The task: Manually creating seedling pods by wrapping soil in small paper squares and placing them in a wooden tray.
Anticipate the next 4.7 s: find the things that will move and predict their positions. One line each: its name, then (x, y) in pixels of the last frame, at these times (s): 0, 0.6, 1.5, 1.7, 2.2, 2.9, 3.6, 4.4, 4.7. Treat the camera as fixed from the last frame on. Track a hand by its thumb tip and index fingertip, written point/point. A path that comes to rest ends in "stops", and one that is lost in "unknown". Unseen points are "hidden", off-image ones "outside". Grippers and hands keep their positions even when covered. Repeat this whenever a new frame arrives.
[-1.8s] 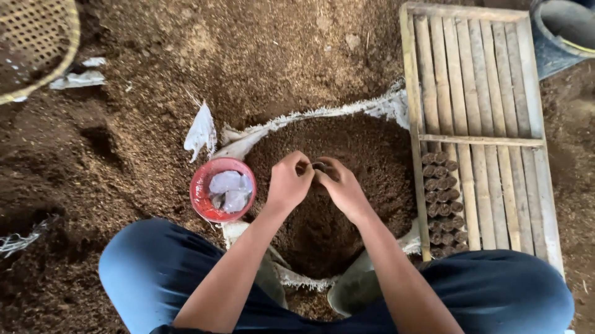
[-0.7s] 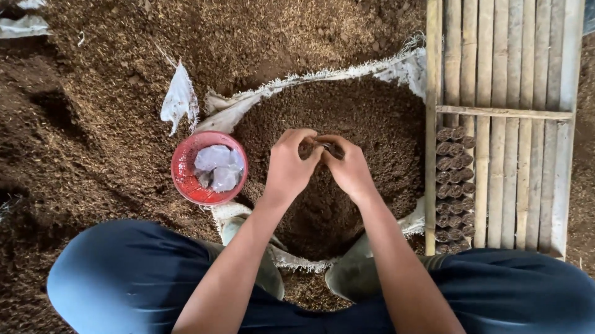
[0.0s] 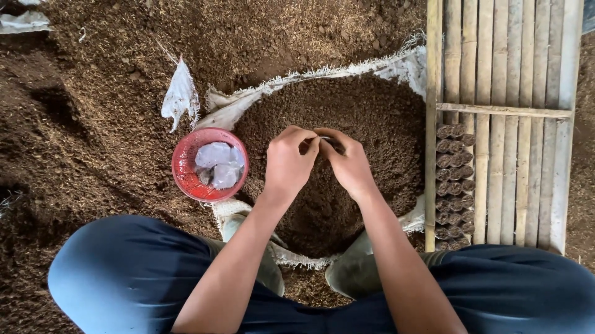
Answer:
small translucent seedling pod wrapper: (326, 142) (327, 141) (329, 138) (331, 140) (328, 140) (328, 140) (325, 139) (324, 134) (316, 134)
right hand: (320, 139)/(317, 131) (318, 141)/(320, 131) (322, 140)/(322, 126) (323, 143)/(324, 126) (319, 138)/(320, 124) (320, 137)/(318, 127) (323, 142)/(317, 130) (321, 136)/(323, 131) (323, 133)/(335, 129)

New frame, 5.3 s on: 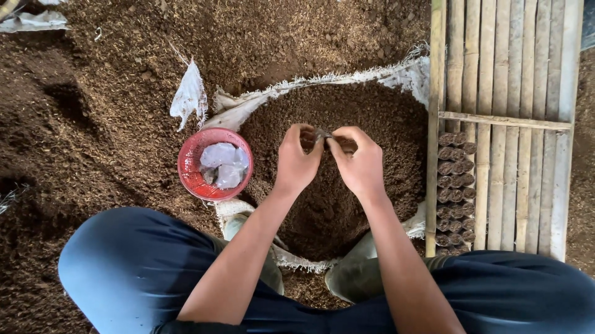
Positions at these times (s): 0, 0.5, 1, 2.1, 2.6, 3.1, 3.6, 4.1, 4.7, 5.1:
small translucent seedling pod wrapper: (321, 135) (321, 135) (319, 136) (318, 134) (320, 132) (320, 134) (319, 133) (325, 130) (334, 135) (340, 133)
left hand: (321, 139)/(313, 130) (326, 137)/(319, 131) (320, 135)/(320, 132) (323, 135)/(308, 128) (330, 137)/(318, 123) (328, 138)/(319, 124) (320, 135)/(319, 124) (328, 141)/(324, 122) (334, 146)/(331, 123) (334, 140)/(330, 130)
right hand: (329, 141)/(334, 135) (334, 140)/(334, 139) (329, 141)/(331, 141) (330, 143)/(330, 141) (334, 139)/(334, 136) (325, 140)/(331, 133) (331, 139)/(330, 137) (333, 136)/(337, 131) (333, 133)/(339, 124) (337, 134)/(343, 120)

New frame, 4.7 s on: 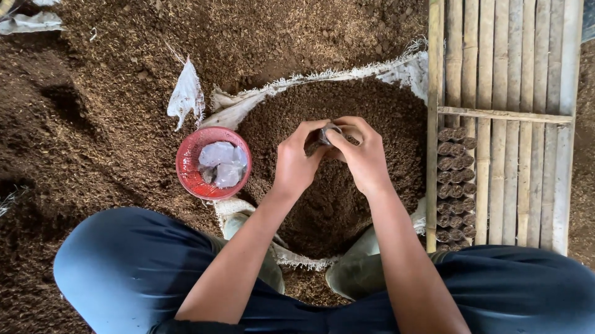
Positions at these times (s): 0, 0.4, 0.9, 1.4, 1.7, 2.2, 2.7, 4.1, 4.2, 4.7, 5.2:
small translucent seedling pod wrapper: (329, 134) (334, 131) (333, 133) (332, 134) (330, 134) (334, 133) (321, 135) (320, 137) (317, 139) (301, 161) (295, 151)
left hand: (329, 144)/(325, 121) (328, 139)/(324, 128) (321, 135)/(321, 135) (321, 135)/(320, 133) (335, 144)/(324, 124) (331, 145)/(326, 126) (329, 145)/(319, 125) (326, 151)/(319, 126) (323, 151)/(317, 128) (307, 169)/(304, 153) (299, 159)/(294, 144)
right hand: (327, 131)/(334, 122) (332, 132)/(337, 118) (328, 136)/(329, 122) (332, 132)/(329, 123) (331, 125)/(330, 119) (325, 134)/(329, 125) (323, 134)/(332, 126) (320, 159)/(333, 148) (312, 166)/(328, 155) (319, 178)/(325, 182) (323, 157)/(327, 142)

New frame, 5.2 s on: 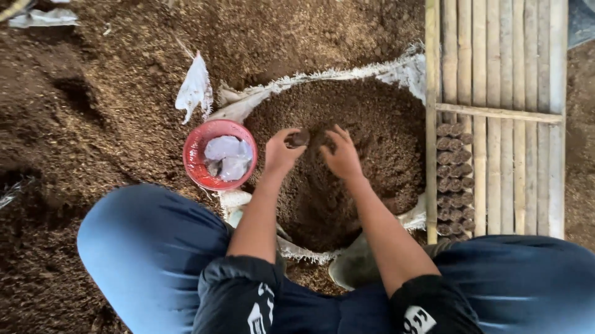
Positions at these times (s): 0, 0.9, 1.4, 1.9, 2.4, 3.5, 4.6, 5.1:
small translucent seedling pod wrapper: (298, 139) (314, 143) (316, 142) (317, 144) (317, 142) (314, 129) (322, 134) (320, 131)
left hand: (302, 147)/(298, 133) (319, 148)/(317, 135) (322, 150)/(320, 135) (323, 152)/(320, 136) (323, 151)/(319, 135) (318, 139)/(319, 119) (303, 112)/(305, 110) (312, 122)/(314, 122)
right hand: (324, 146)/(328, 132) (340, 165)/(336, 146) (336, 131)/(336, 129) (328, 138)/(329, 134) (336, 137)/(332, 131) (321, 128)/(326, 123) (322, 130)/(325, 127) (318, 124)/(323, 121)

